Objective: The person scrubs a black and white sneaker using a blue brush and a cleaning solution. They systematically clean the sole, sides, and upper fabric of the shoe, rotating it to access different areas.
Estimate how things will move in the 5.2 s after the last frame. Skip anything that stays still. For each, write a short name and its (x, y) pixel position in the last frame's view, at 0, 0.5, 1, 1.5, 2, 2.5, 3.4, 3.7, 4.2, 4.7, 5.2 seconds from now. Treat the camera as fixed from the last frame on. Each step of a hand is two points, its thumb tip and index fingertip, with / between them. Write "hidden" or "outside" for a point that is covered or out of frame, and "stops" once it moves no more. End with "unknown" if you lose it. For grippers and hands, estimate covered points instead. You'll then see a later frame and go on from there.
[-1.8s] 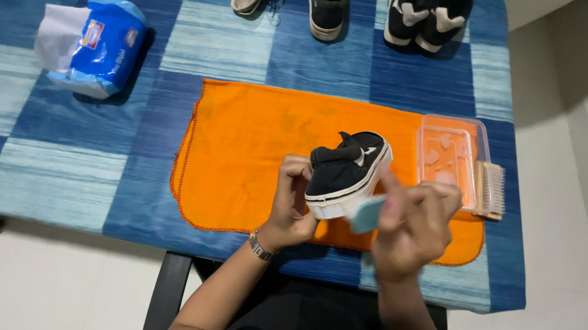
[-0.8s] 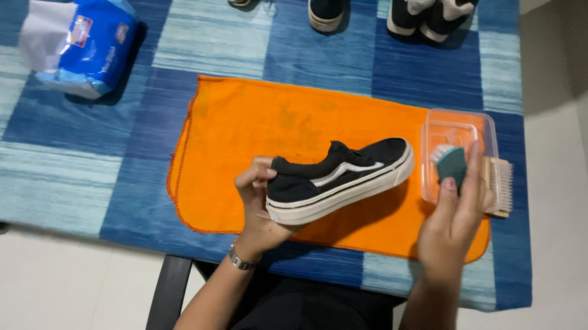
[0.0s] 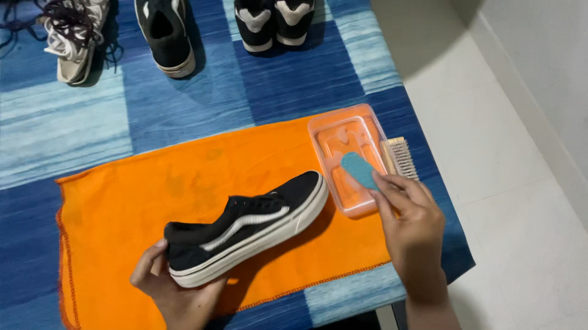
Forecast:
black and white sneaker: (246, 228) (260, 217) (261, 211) (247, 212) (229, 223) (216, 247) (198, 232) (196, 232) (195, 232) (188, 234) (213, 242)
blue scrub brush: (364, 173) (370, 170) (390, 169) (378, 185) (369, 189) (290, 236) (259, 262) (258, 247) (254, 256) (235, 283) (278, 242)
left hand: (229, 262)/(160, 249) (234, 249)/(174, 233) (235, 247)/(176, 224) (220, 249)/(173, 226) (212, 255)/(147, 233) (209, 270)/(149, 252) (193, 261)/(171, 258) (200, 262)/(171, 259) (191, 262)/(168, 259) (196, 272)/(164, 262) (207, 274)/(162, 258)
right hand: (375, 192)/(377, 170) (377, 191)/(381, 168) (396, 189)/(399, 171) (386, 204)/(388, 188) (375, 211)/(378, 196) (312, 229)/(313, 227) (258, 261)/(279, 250) (258, 251)/(275, 246) (256, 251)/(274, 248) (237, 274)/(259, 261) (281, 235)/(297, 235)

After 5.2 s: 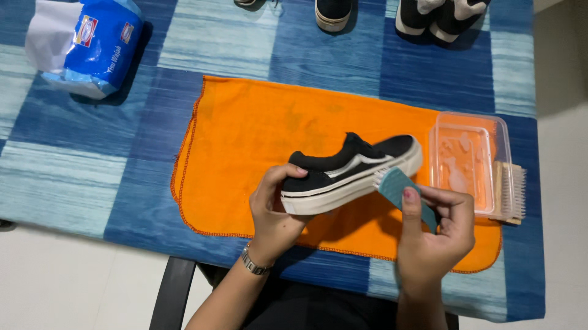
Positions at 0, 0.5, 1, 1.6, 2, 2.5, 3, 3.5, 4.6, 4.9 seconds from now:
black and white sneaker: (349, 174) (357, 171) (358, 175) (359, 177) (358, 178) (358, 178) (356, 177) (357, 176) (357, 183) (359, 181)
blue scrub brush: (403, 194) (367, 200) (386, 192) (381, 198) (420, 195) (374, 201) (347, 207) (356, 202) (426, 188) (339, 207)
left hand: (331, 203)/(302, 174) (329, 201)/(303, 163) (331, 203)/(307, 168) (328, 203)/(304, 171) (332, 208)/(305, 169) (325, 203)/(305, 171) (323, 203)/(303, 171) (329, 206)/(304, 171) (319, 207)/(310, 179) (315, 208)/(308, 179)
right hand: (413, 187)/(425, 192) (381, 177)/(395, 195) (402, 169)/(412, 189) (393, 175)/(405, 194) (423, 175)/(435, 194) (372, 189)/(390, 198) (354, 185)/(368, 198) (369, 180)/(384, 198) (437, 168)/(446, 192) (347, 184)/(366, 205)

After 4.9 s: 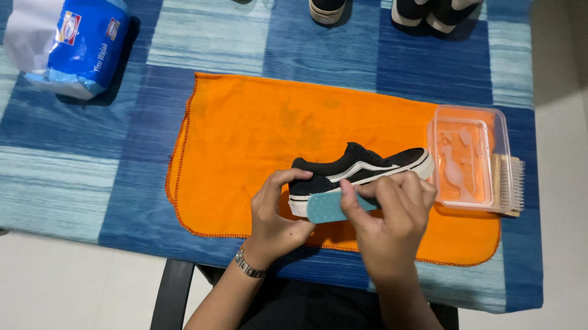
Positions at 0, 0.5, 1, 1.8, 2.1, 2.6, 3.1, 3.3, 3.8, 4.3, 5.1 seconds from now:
black and white sneaker: (358, 178) (360, 180) (359, 184) (362, 187) (366, 183) (370, 191) (358, 196) (357, 203) (359, 204) (363, 203) (359, 196)
blue scrub brush: (338, 205) (387, 194) (439, 184) (427, 190) (354, 211) (410, 201) (424, 209) (434, 210) (447, 209) (420, 218) (399, 213)
left hand: (314, 206)/(306, 177) (317, 209)/(311, 181) (320, 209)/(313, 184) (319, 210)/(314, 186) (325, 209)/(315, 186) (323, 210)/(323, 195) (297, 216)/(300, 199) (323, 242)/(299, 214) (353, 214)/(339, 216) (344, 207)/(347, 197) (339, 200)/(343, 193)
right hand: (346, 182)/(366, 203) (400, 170)/(415, 190) (447, 164)/(459, 186) (439, 170)/(449, 190) (361, 188)/(379, 202) (420, 181)/(433, 201) (431, 193)/(445, 209) (452, 196)/(454, 211) (473, 206)/(465, 208) (445, 193)/(437, 215) (410, 190)/(413, 209)

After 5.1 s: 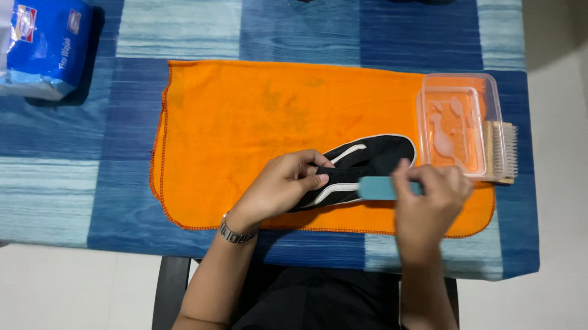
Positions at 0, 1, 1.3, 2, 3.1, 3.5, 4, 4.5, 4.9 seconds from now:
blue scrub brush: (389, 188) (385, 189) (346, 193) (351, 177) (337, 184) (372, 168) (400, 176) (405, 178) (376, 184)
left hand: (325, 180)/(330, 173) (324, 179)/(329, 172) (322, 179)/(329, 172) (322, 168)/(325, 165) (321, 169)/(327, 164) (322, 169)/(327, 164) (324, 171)/(325, 173) stops
right hand: (398, 164)/(402, 183) (396, 162)/(397, 176) (364, 163)/(368, 181) (355, 150)/(363, 169) (347, 149)/(356, 170) (379, 143)/(388, 162) (411, 150)/(414, 166) (415, 156)/(421, 173) (384, 159)/(391, 175)

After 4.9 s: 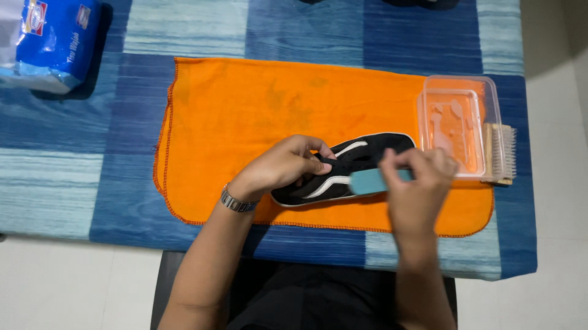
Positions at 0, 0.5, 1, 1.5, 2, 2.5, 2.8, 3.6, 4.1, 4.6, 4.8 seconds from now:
black and white sneaker: (344, 171) (345, 171) (344, 172) (345, 170) (335, 165) (344, 172) (341, 155) stops
blue scrub brush: (379, 180) (372, 182) (366, 186) (433, 168) (424, 161) (394, 180) (395, 183) (395, 171) (405, 161) (390, 154) (392, 155)
left hand: (327, 169)/(330, 162) (329, 170)/(331, 164) (331, 169)/(333, 170) (338, 199)/(325, 188) (330, 166)/(332, 171) (359, 128)/(341, 144) (365, 117)/(352, 123) (346, 148)/(348, 142) (337, 134)/(343, 136) (338, 136)/(343, 141) (336, 133)/(343, 136)
right hand: (388, 155)/(395, 170) (381, 155)/(387, 172) (375, 158)/(383, 173) (461, 154)/(453, 168) (447, 155)/(435, 162) (388, 178)/(371, 145) (375, 164)/(369, 154) (365, 150)/(368, 146) (436, 145)/(417, 149) (420, 114)/(420, 143) (415, 119)/(416, 146)

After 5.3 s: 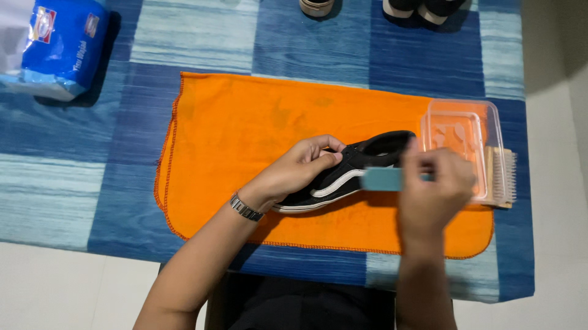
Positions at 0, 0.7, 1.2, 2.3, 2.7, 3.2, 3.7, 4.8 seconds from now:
blue scrub brush: (393, 179) (392, 176) (371, 178) (355, 188) (344, 194) (353, 191) (365, 187) (400, 173)
right hand: (409, 142)/(413, 165) (405, 135)/(414, 164) (387, 138)/(392, 165) (352, 153)/(363, 175) (344, 156)/(354, 182) (354, 155)/(363, 179) (365, 152)/(372, 175) (415, 141)/(419, 163)

